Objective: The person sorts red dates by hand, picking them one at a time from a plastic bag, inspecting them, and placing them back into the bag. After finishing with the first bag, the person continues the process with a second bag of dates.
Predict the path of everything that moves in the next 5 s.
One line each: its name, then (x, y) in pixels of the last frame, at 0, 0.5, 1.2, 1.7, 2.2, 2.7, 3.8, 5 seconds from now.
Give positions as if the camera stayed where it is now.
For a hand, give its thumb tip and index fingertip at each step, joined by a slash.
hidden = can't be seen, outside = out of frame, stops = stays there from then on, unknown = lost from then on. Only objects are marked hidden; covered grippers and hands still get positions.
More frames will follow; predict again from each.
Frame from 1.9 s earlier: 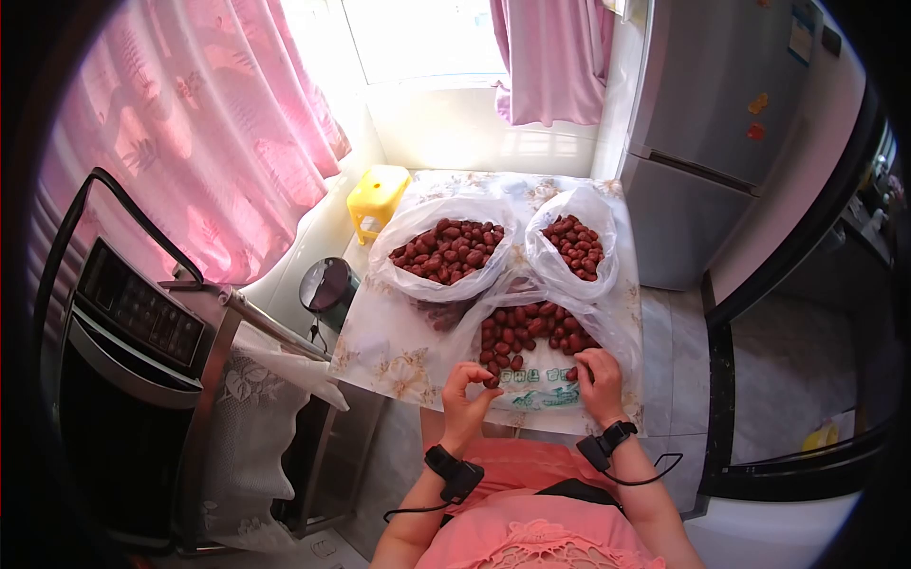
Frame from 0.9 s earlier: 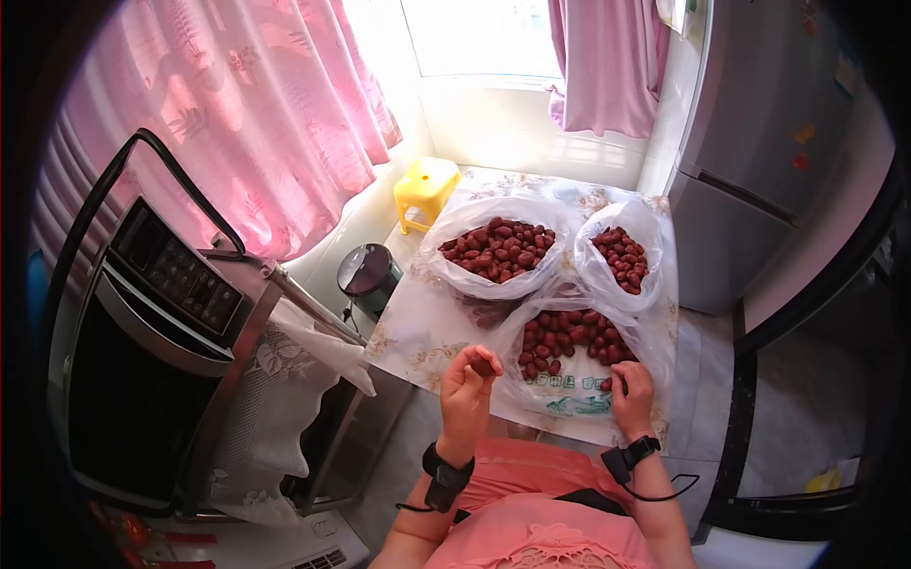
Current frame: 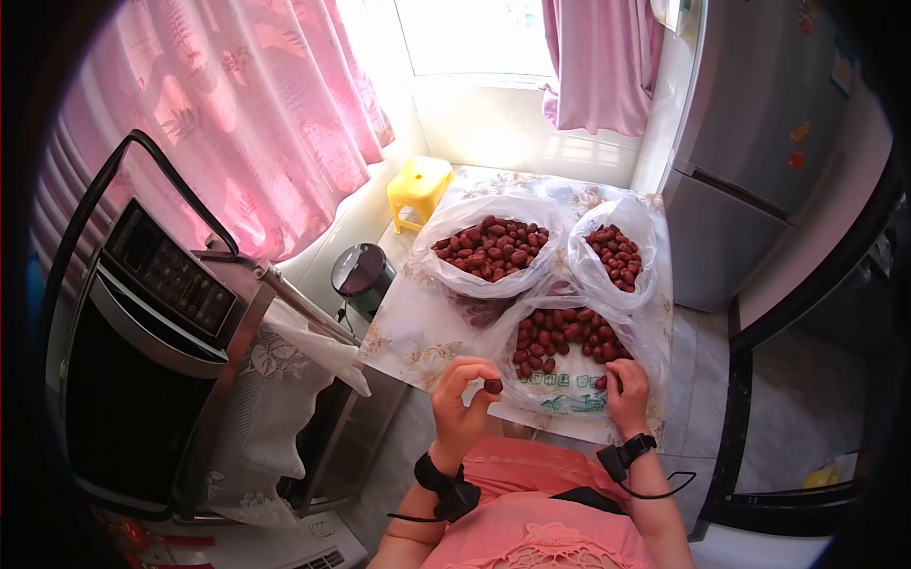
red date: (492, 385) (495, 377) (489, 345) hidden hidden hidden hidden hidden
red date: hidden hidden hidden hidden (549, 367) (543, 370) (537, 379) (535, 384)
left hand: (494, 386)/(492, 375) (498, 381)/(498, 368) (496, 352)/(485, 334) (513, 337)/(513, 325) (550, 379)/(553, 361) (543, 378)/(551, 363) (541, 389)/(537, 371) (521, 372)/(525, 356)

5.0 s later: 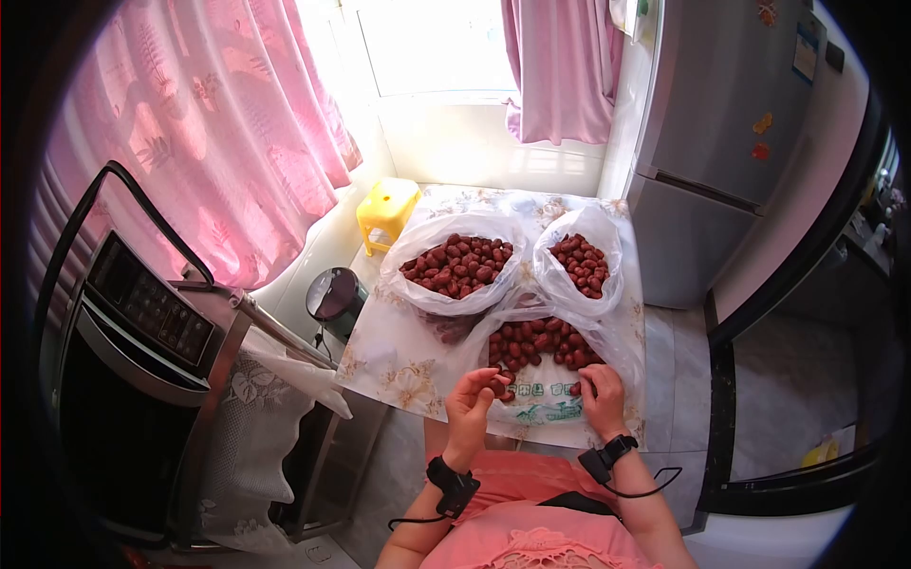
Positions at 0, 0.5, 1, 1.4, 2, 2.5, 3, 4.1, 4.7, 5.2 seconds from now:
red date: (497, 385) (492, 382) (463, 323) hidden hidden hidden hidden hidden hidden hidden
left hand: (492, 384)/(495, 368) (493, 386)/(490, 372) (468, 331)/(456, 314) (494, 356)/(492, 343) (512, 402)/(508, 390) (511, 400)/(504, 390) (509, 398)/(502, 383) (461, 408)/(458, 400) (478, 453)/(476, 447) (478, 474)/(475, 465)

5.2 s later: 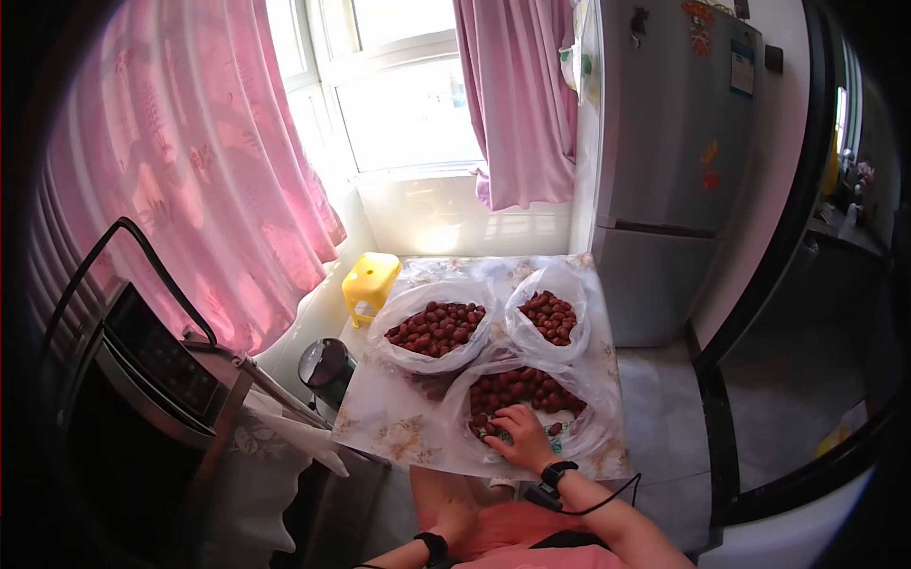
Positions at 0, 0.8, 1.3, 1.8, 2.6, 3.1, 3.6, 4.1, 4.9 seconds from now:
left hand: (475, 519)/(471, 512) (471, 509)/(466, 503) (441, 470)/(441, 461) (495, 495)/(499, 482) (464, 438)/(467, 427) (476, 437)/(471, 424) (476, 434)/(471, 424) (474, 427)/(464, 417) (482, 436)/(475, 422)

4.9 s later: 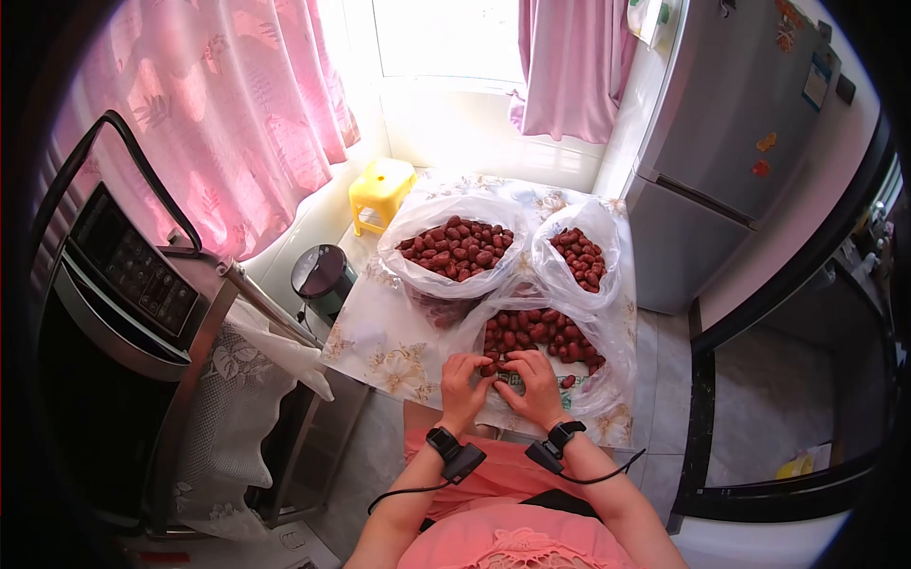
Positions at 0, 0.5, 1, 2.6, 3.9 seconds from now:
left hand: (491, 377)/(487, 362) (490, 377)/(487, 361) (474, 368)/(481, 352) (488, 376)/(480, 367) (487, 374)/(478, 359)

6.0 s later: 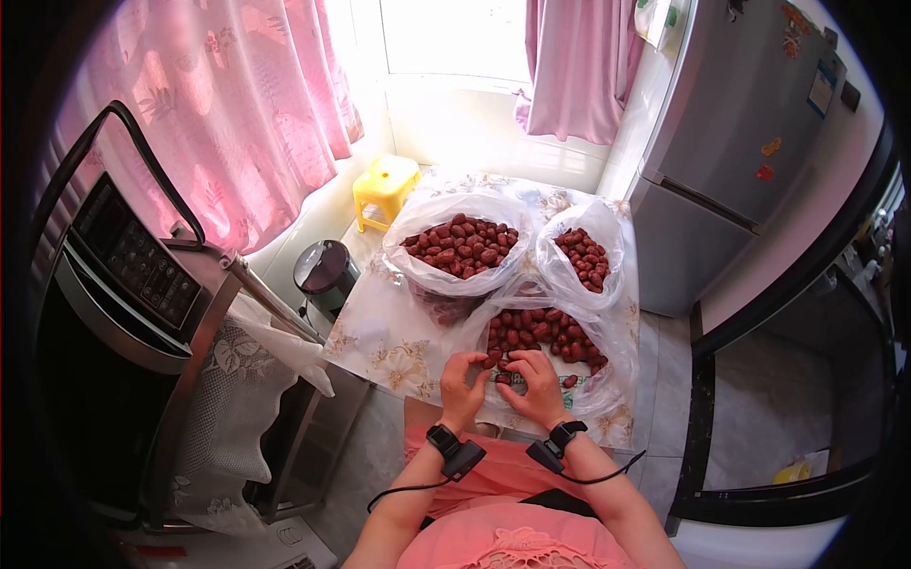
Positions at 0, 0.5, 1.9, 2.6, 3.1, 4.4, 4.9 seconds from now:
left hand: (486, 370)/(481, 357) (491, 371)/(481, 358) (504, 383)/(500, 371) (495, 373)/(492, 362) (494, 377)/(492, 357) (490, 367)/(487, 358) (486, 364)/(486, 356)
right hand: (503, 386)/(511, 369) (503, 386)/(511, 369) (515, 367)/(520, 355) (513, 370)/(519, 355) (514, 369)/(518, 355) (490, 310)/(494, 292) (507, 373)/(511, 360)

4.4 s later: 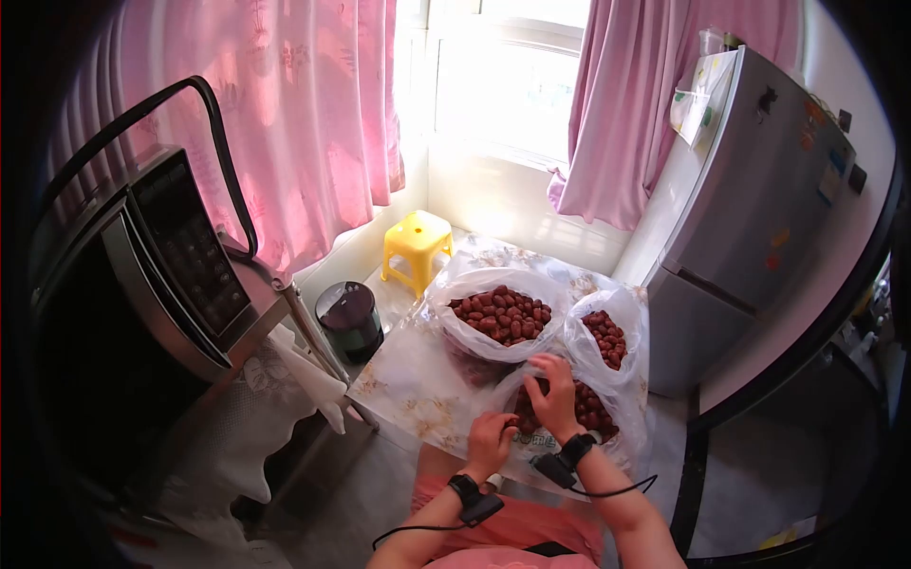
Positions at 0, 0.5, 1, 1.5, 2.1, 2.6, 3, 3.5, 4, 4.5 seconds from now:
red date: (512, 422) (512, 422) (510, 424) (517, 422) (525, 431) (529, 428) (527, 429) (526, 428) (564, 387) (544, 324)
right hand: (527, 376)/(534, 361) (530, 434)/(535, 422) (530, 436)/(537, 424) (532, 435)/(540, 423) (527, 439)/(533, 425) (527, 437)/(534, 426) (526, 439)/(533, 427) (528, 438)/(534, 425) (558, 392)/(567, 383) (538, 334)/(552, 320)

